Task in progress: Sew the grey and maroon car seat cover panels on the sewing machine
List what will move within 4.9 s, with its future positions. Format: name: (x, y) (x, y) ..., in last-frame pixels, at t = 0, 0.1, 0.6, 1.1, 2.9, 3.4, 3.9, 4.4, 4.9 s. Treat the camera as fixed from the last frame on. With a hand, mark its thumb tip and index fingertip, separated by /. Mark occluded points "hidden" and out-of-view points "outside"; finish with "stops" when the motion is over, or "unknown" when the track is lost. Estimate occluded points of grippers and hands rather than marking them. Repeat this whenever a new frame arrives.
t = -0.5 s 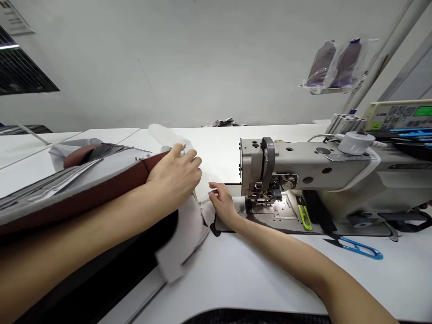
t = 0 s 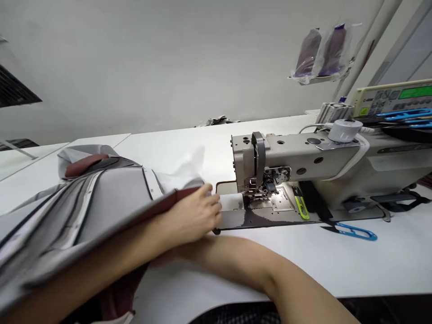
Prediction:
grey and maroon car seat cover: (91, 212) (111, 220) (116, 215) (121, 205) (164, 250) (161, 254) (176, 237) (218, 218) (185, 237)
left hand: (212, 211)/(208, 214) (220, 223)/(217, 228) (214, 213)/(213, 213) (206, 198)/(205, 204) unknown

